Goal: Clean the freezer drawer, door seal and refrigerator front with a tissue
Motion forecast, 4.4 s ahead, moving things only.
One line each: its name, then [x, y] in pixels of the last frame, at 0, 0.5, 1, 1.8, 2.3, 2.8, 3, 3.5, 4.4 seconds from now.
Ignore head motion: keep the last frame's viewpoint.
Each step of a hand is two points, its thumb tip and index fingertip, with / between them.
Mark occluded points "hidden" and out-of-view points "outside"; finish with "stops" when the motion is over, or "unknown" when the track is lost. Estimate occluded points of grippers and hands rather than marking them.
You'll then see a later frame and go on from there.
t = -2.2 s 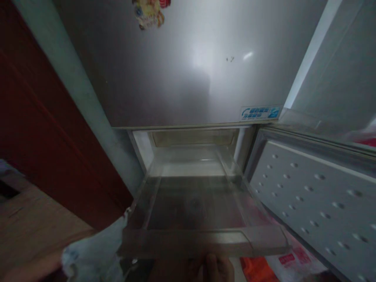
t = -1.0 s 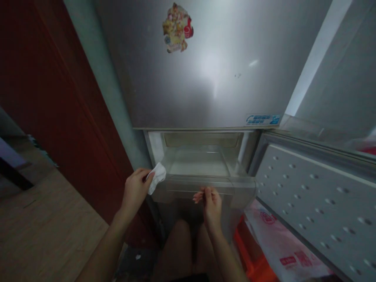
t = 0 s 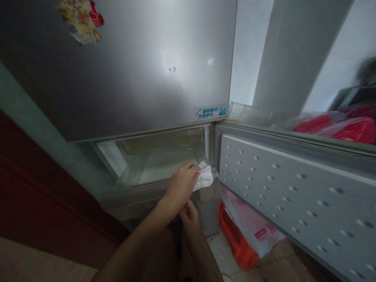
white crumpled tissue: [204, 176] [105, 191] [169, 178] [185, 183] [111, 193] [187, 178] [216, 174] [186, 181] [182, 181]
left hand: [199, 172]/[201, 174] [99, 189]/[99, 188] [164, 177]/[167, 179] [180, 182]/[184, 182] [107, 192]/[106, 192] [181, 179]/[185, 178] [210, 174]/[213, 172] [180, 179]/[183, 181] [174, 183]/[179, 182]
right hand: [177, 206]/[178, 203] [189, 202]/[189, 197] [221, 206]/[227, 195] [211, 208]/[220, 195] stops

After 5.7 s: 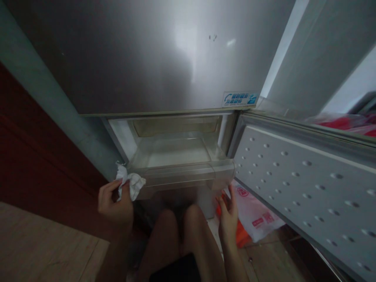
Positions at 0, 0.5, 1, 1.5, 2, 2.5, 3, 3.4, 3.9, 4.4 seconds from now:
white crumpled tissue: [131, 183] [208, 170] [237, 174] [152, 184] [134, 183] [129, 174] [192, 163] [232, 158] [225, 161] [226, 159]
left hand: [129, 181]/[127, 181] [200, 174]/[206, 173] [232, 177]/[231, 179] [147, 185]/[149, 183] [130, 183]/[129, 184] [127, 172]/[125, 172] [185, 166]/[190, 163] [228, 162]/[231, 160] [194, 164]/[198, 156] [136, 161]/[140, 159]

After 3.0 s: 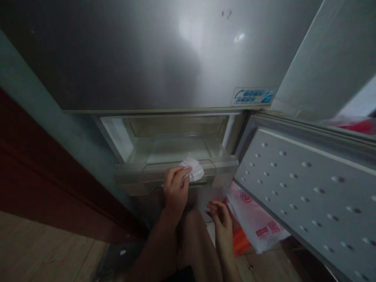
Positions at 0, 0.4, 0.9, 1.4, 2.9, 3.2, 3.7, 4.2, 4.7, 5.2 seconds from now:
white crumpled tissue: [193, 169] [240, 165] [231, 168] [233, 166] [197, 169] [147, 175] [127, 190] [130, 179] [134, 193] [135, 193]
left hand: [185, 173]/[191, 170] [234, 170]/[238, 168] [196, 172]/[201, 163] [129, 165]/[135, 162] [121, 165]/[132, 161] [113, 159]/[131, 162] [117, 161]/[133, 164] stops
right hand: [212, 209]/[213, 204] [236, 200]/[235, 194] [234, 168]/[237, 169] [236, 167]/[240, 165] [199, 177]/[193, 166] [145, 188]/[138, 183] [124, 201]/[124, 200] [123, 196]/[122, 194] [130, 207]/[129, 204] [131, 207]/[131, 205]

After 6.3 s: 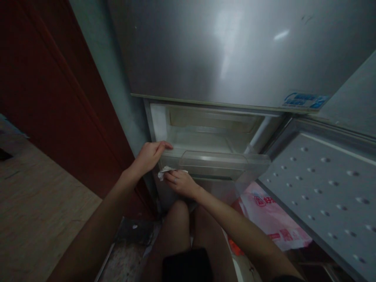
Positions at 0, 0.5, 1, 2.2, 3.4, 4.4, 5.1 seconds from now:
white crumpled tissue: [167, 172] [160, 170] [172, 173] [255, 171] [254, 172] [250, 175] [246, 175]
left hand: [166, 142]/[173, 149] [166, 143]/[172, 148] [169, 146]/[173, 150] [192, 153]/[195, 149] [193, 156]/[194, 149] stops
right hand: [166, 180]/[165, 180] [157, 179]/[157, 179] [171, 182]/[171, 183] [255, 174]/[256, 173] [254, 172]/[259, 174] [252, 177]/[250, 176] [247, 176]/[246, 176]

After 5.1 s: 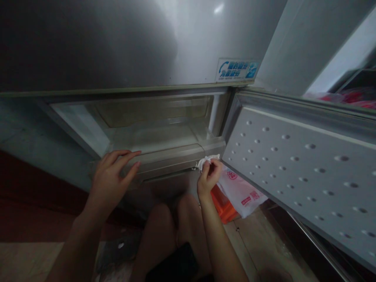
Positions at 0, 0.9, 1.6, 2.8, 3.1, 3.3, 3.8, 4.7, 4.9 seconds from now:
white crumpled tissue: [207, 162] [214, 161] [218, 160] [192, 160] [194, 159] [185, 165] [172, 166] [177, 164] [179, 165]
right hand: [208, 163]/[207, 162] [214, 162]/[213, 162] [217, 161]/[216, 160] [189, 165]/[190, 161] [190, 166]/[191, 161] [191, 169]/[191, 165] [178, 166]/[178, 165] [179, 168]/[177, 164] [184, 166]/[184, 164]

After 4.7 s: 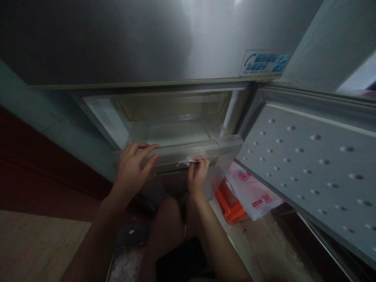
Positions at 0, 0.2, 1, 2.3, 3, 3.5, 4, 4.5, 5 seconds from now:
white crumpled tissue: [191, 160] [192, 161] [160, 170] [167, 171] [176, 166] [159, 163] [155, 163] stops
left hand: [156, 154]/[159, 146] [156, 155]/[159, 147] [156, 155]/[159, 147] [156, 155]/[158, 146] [156, 154]/[158, 146] [145, 149]/[151, 140] [143, 149]/[151, 141] stops
right hand: [192, 164]/[191, 160] [198, 162]/[198, 160] [151, 174]/[150, 172] [170, 175]/[163, 172] [182, 169]/[178, 167] [160, 167]/[159, 166] [155, 168]/[155, 161] [159, 168]/[160, 167] [158, 166]/[157, 167]

